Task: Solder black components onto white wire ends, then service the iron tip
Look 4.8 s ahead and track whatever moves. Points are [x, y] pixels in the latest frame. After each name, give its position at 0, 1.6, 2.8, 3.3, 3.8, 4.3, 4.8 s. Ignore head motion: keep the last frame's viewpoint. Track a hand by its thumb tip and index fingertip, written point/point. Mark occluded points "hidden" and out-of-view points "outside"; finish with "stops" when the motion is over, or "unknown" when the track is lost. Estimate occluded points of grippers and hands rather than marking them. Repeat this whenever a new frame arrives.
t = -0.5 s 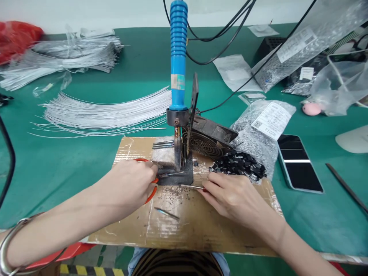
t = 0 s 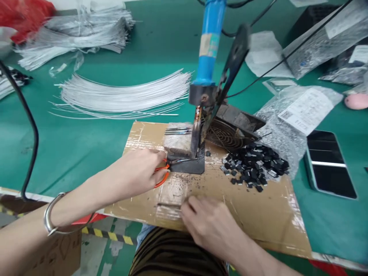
orange-handled scissors: [164, 169] [140, 174] [127, 162] stops
red-handled screwdriver: hidden hidden [258, 197] [261, 200] [267, 217] [213, 202] [229, 189]
shiny metal soldering tip: [178, 133] [178, 133] [178, 134] [176, 138] [162, 166] [190, 195] [209, 185]
left hand: [164, 166]/[158, 170] [141, 174]/[137, 176] [165, 133]/[162, 137] [163, 136]/[161, 138] [152, 157]/[144, 160] [184, 191]/[180, 192] [199, 206]/[202, 207]
right hand: [186, 213]/[186, 220] [163, 235]/[161, 225] [237, 190]/[240, 198] [237, 193]/[241, 197] [234, 203]/[232, 213] [187, 206]/[190, 208] [204, 188]/[204, 188]

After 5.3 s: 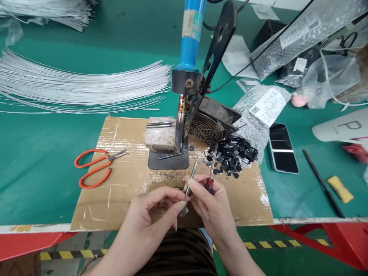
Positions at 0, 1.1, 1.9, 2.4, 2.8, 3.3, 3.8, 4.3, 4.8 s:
red-handled screwdriver: [210, 179] [207, 177] [206, 176] [205, 175] stops
shiny metal soldering tip: [192, 178] [189, 177] [186, 175] stops
right hand: [190, 179]/[189, 183] [190, 177]/[184, 177] [182, 177]/[184, 181] stops

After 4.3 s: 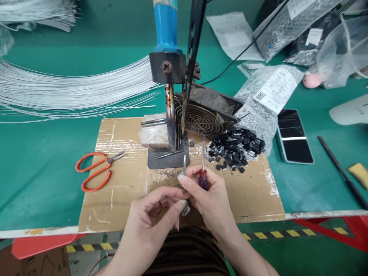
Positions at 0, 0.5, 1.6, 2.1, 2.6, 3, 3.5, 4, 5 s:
red-handled screwdriver: [203, 172] [202, 172] [201, 170] [201, 170] [199, 171] [194, 169] [192, 166] [193, 165] [214, 162]
shiny metal soldering tip: [185, 171] [184, 172] [185, 170] [184, 170] [181, 170] [175, 168] [173, 163] [174, 161] [172, 156]
left hand: [182, 200]/[185, 198] [182, 200]/[185, 199] [184, 199]/[186, 199] [182, 198]/[183, 199] [179, 195]/[181, 198] [177, 191]/[176, 196] [172, 185]/[176, 187] [173, 180]/[178, 184] [175, 162]/[178, 164]
right hand: [179, 176]/[185, 179] [179, 176]/[184, 180] [176, 176]/[187, 180] [176, 176]/[187, 180] [173, 176]/[182, 179] [169, 177]/[177, 178] [167, 172]/[175, 174] [167, 168]/[173, 171] [211, 158]/[210, 159]

